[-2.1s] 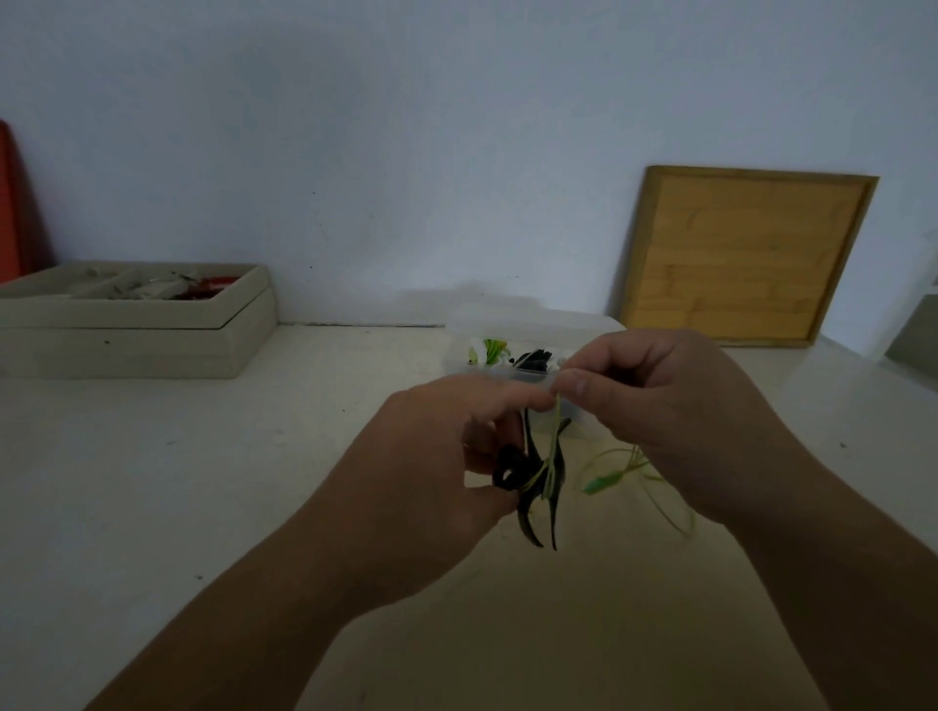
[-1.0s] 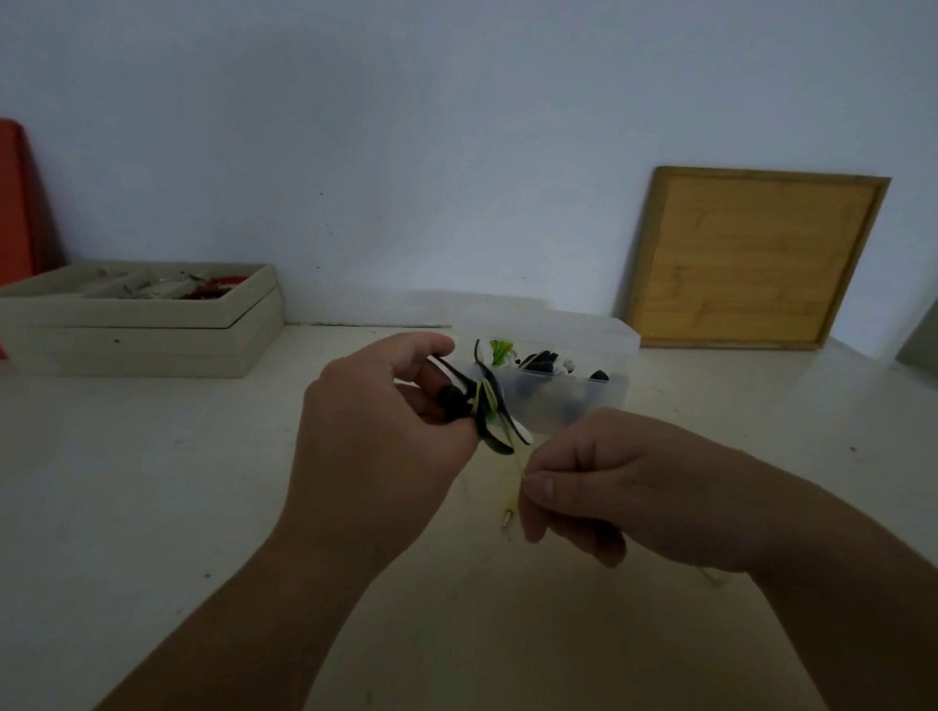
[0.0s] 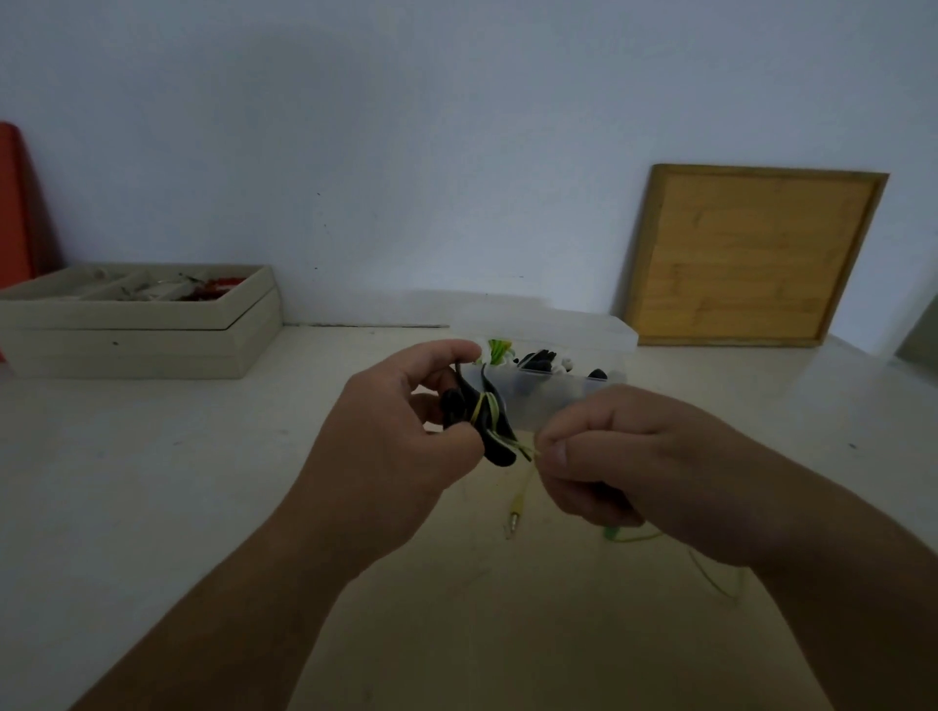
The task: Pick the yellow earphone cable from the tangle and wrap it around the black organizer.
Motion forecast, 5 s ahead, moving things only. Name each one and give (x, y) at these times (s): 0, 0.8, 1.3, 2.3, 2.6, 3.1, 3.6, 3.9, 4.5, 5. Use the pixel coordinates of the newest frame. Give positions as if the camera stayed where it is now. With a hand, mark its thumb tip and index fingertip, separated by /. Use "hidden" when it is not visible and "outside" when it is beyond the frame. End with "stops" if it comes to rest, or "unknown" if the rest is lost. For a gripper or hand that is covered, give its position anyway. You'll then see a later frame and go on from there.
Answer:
black cable organizer: (475, 412) (540, 472) (474, 393) (505, 446) (517, 448) (488, 388) (466, 393) (467, 404) (531, 456) (504, 391)
yellow earphone cable: (506, 437) (565, 457) (495, 412) (532, 439) (546, 439) (505, 392) (486, 405) (484, 415) (555, 458) (513, 396)
left hand: (472, 428)/(490, 348) (539, 482)/(591, 389) (471, 411)/(474, 331) (488, 456)/(537, 378) (509, 455)/(552, 373) (492, 410)/(488, 327) (472, 407)/(462, 320) (474, 417)/(473, 330) (528, 463)/(567, 369) (488, 424)/(501, 346)
right hand: (542, 447)/(596, 508) (568, 396)/(573, 399) (513, 429)/(500, 479) (549, 399)/(531, 404) (567, 380)/(555, 382) (509, 414)/(487, 455) (510, 446)/(506, 490) (506, 459)/(499, 503) (556, 371)/(563, 396) (501, 422)/(496, 470)

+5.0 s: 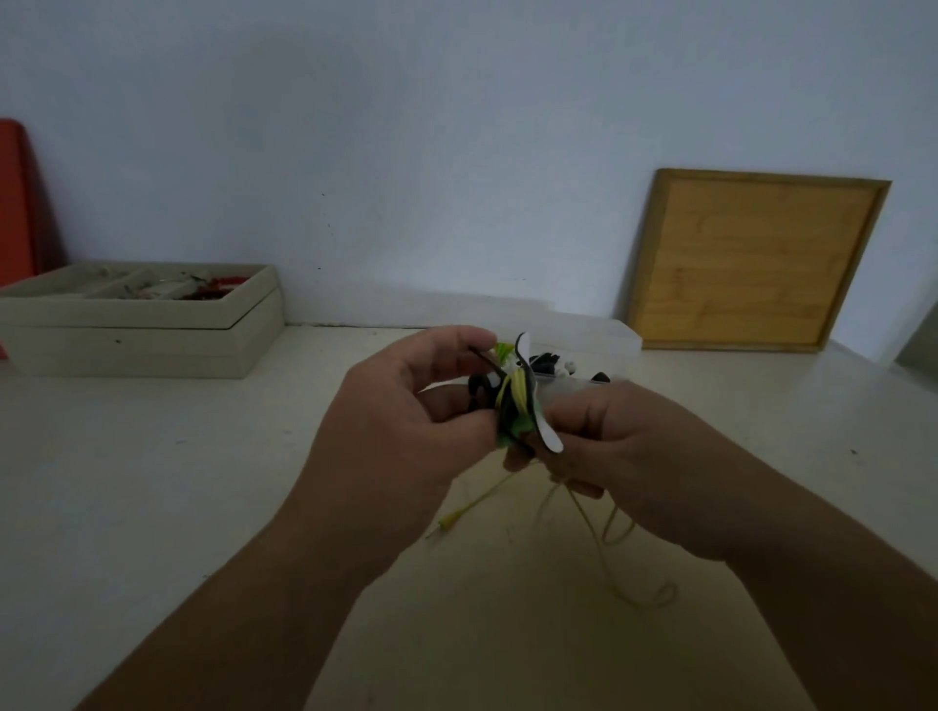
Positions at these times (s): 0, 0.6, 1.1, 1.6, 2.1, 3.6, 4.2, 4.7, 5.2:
black cable organizer: (510, 394) (366, 339) (461, 367) (470, 375) (468, 382) (473, 388) (512, 442) (525, 408) (380, 334)
yellow earphone cable: (519, 399) (469, 393) (470, 379) (481, 381) (483, 391) (492, 397) (529, 451) (538, 408) (426, 358)
left hand: (493, 426)/(508, 349) (371, 359)/(350, 305) (456, 392)/(449, 328) (469, 402)/(459, 337) (468, 398)/(458, 333) (472, 406)/(465, 342) (510, 459)/(529, 396) (529, 422)/(522, 357) (371, 339)/(373, 317)
right hand: (507, 425)/(501, 473) (601, 463)/(578, 480) (557, 409)/(532, 330) (503, 410)/(485, 461) (504, 447)/(485, 490) (518, 458)/(518, 517) (547, 415)/(548, 458) (541, 408)/(555, 466) (561, 491)/(542, 486)

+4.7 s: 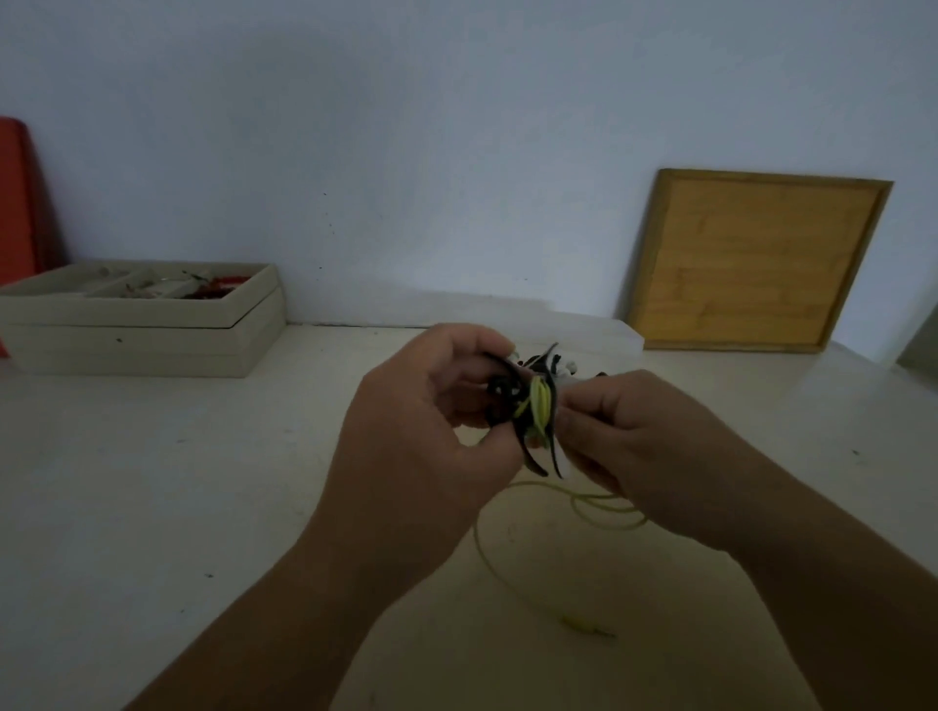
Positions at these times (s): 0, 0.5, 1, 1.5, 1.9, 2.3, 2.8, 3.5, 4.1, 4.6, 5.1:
black cable organizer: (528, 408) (382, 333) (331, 331) (465, 368) (464, 375) (479, 397) (551, 458) (472, 387) (475, 384) (504, 413) (503, 411)
yellow earphone cable: (541, 408) (429, 357) (404, 379) (478, 371) (479, 384) (498, 406) (568, 465) (489, 395) (486, 395) (524, 428) (521, 421)
left hand: (532, 422)/(525, 356) (373, 338)/(375, 316) (321, 329)/(313, 319) (448, 391)/(450, 337) (457, 397)/(449, 335) (485, 417)/(487, 353) (534, 476)/(575, 424) (469, 412)/(465, 350) (468, 407)/(464, 348) (506, 439)/(519, 379) (507, 432)/(500, 374)
right hand: (543, 407)/(558, 466) (563, 490)/(545, 485) (695, 440)/(650, 417) (496, 422)/(478, 433) (483, 464)/(477, 499) (523, 432)/(528, 480) (585, 350)/(584, 395) (510, 487)/(477, 505) (514, 475)/(464, 481) (512, 470)/(546, 518) (538, 404)/(546, 470)

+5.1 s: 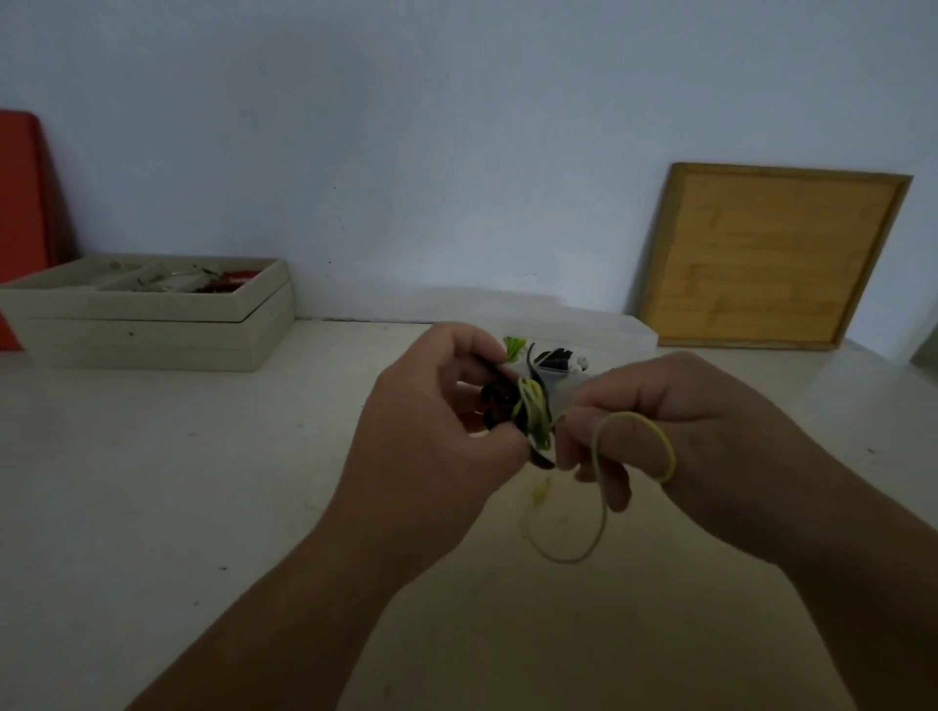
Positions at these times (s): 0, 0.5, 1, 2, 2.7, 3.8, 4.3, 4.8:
black cable organizer: (517, 406) (536, 434) (532, 425) (517, 405) (549, 427) (541, 412) (537, 427) (576, 455)
yellow earphone cable: (536, 416) (553, 440) (552, 436) (526, 420) (566, 438) (553, 414) (552, 429) (591, 460)
left hand: (521, 428)/(515, 370) (549, 451)/(547, 391) (539, 442)/(537, 391) (520, 431)/(529, 399) (541, 439)/(556, 383) (556, 456)/(555, 358) (563, 474)/(552, 355) (578, 490)/(601, 385)
right hand: (554, 399)/(563, 466) (564, 419)/(571, 470) (576, 419)/(582, 461) (555, 562)/(553, 603) (591, 421)/(589, 472) (584, 388)/(604, 428) (587, 389)/(599, 445) (583, 377)/(605, 395)

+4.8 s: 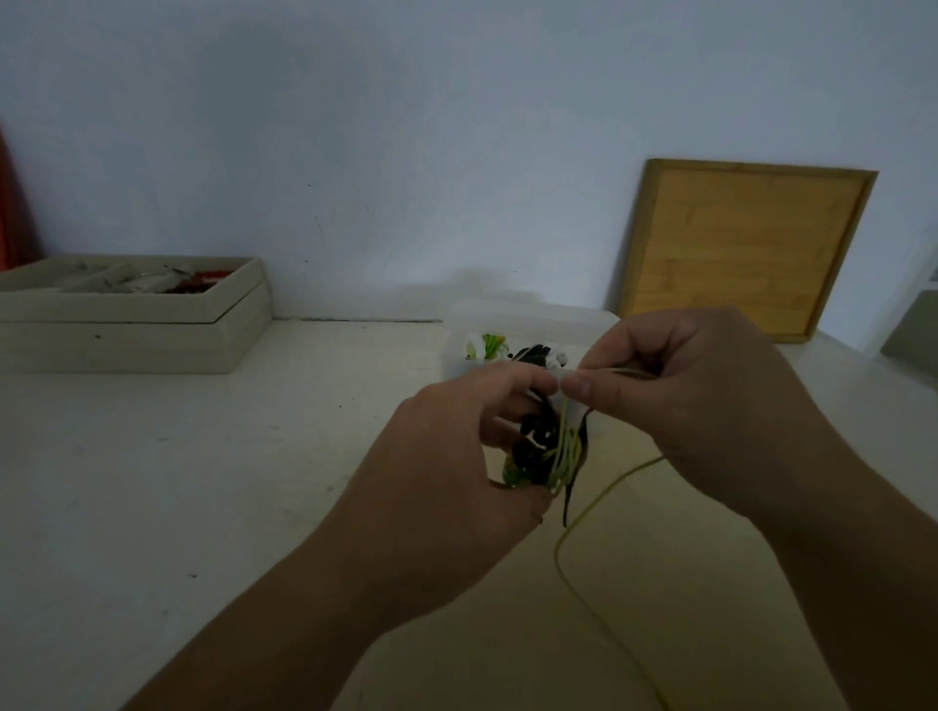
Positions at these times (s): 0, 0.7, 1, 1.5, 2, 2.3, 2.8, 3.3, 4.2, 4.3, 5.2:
black cable organizer: (550, 450) (473, 377) (485, 390) (546, 429) (468, 378) (486, 402) (515, 433) (542, 431) (471, 378) (463, 379) (458, 420)
yellow earphone cable: (564, 454) (485, 383) (502, 396) (563, 435) (480, 379) (504, 408) (531, 443) (555, 432) (481, 375) (473, 371) (454, 438)
left hand: (552, 485)/(573, 380) (482, 400)/(464, 334) (503, 410)/(491, 332) (542, 463)/(556, 377) (495, 407)/(460, 320) (516, 441)/(500, 343) (527, 473)/(544, 394) (553, 488)/(551, 396) (512, 404)/(453, 341) (504, 396)/(436, 317) (415, 334)/(443, 446)
right hand: (555, 373)/(576, 390) (505, 451)/(489, 475) (517, 464)/(505, 493) (565, 352)/(569, 391) (495, 455)/(482, 482) (517, 448)/(514, 483) (562, 357)/(560, 402) (558, 360)/(555, 420) (506, 431)/(497, 466) (509, 431)/(506, 467) (481, 451)/(478, 497)

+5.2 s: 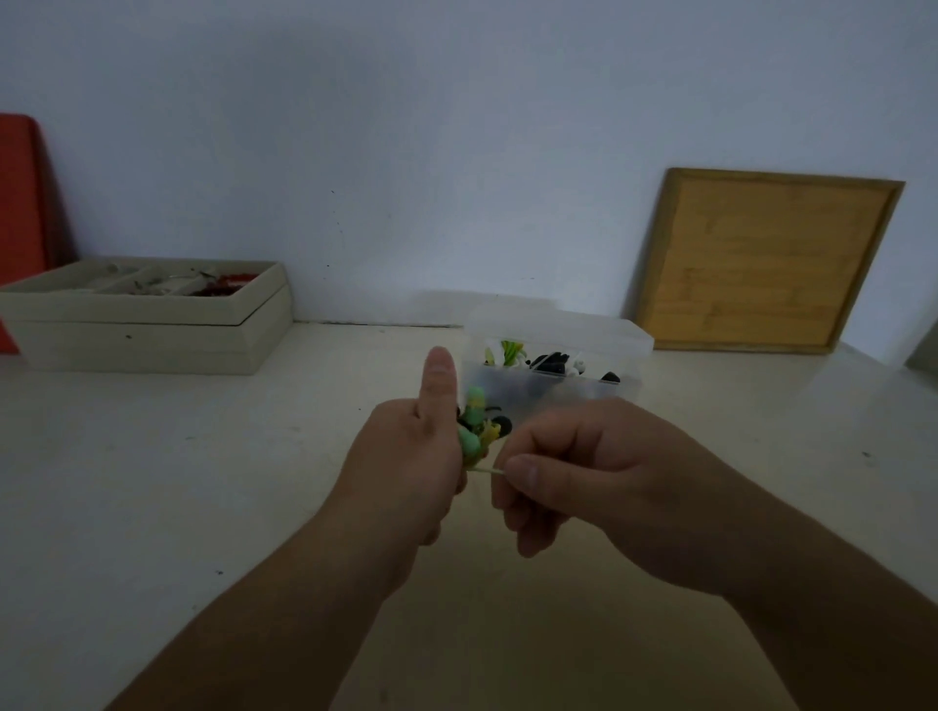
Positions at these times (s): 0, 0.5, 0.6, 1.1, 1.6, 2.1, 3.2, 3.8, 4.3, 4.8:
black cable organizer: (481, 427) (491, 431) (493, 431) (522, 417) (545, 425) (534, 430) (550, 443) (532, 444) stops
yellow earphone cable: (478, 444) (510, 445) (514, 442) (537, 442) (560, 444) (573, 439) (602, 454) (537, 428) (535, 430) (552, 452)
left hand: (439, 341)/(465, 451) (495, 393)/(515, 458) (500, 419)/(518, 455) (518, 418)/(545, 453) (536, 421)/(577, 445) (576, 424)/(582, 451) (595, 442)/(606, 454) (599, 459)/(599, 457) (589, 491)/(586, 465) (548, 475)/(585, 461)
right hand: (505, 458)/(501, 504) (535, 391)/(535, 445) (545, 385)/(541, 437) (547, 386)/(548, 432) (562, 375)/(576, 422) (567, 388)/(560, 420) (585, 399)/(587, 441) (553, 411)/(591, 469) (545, 411)/(587, 451) (546, 406)/(577, 444)

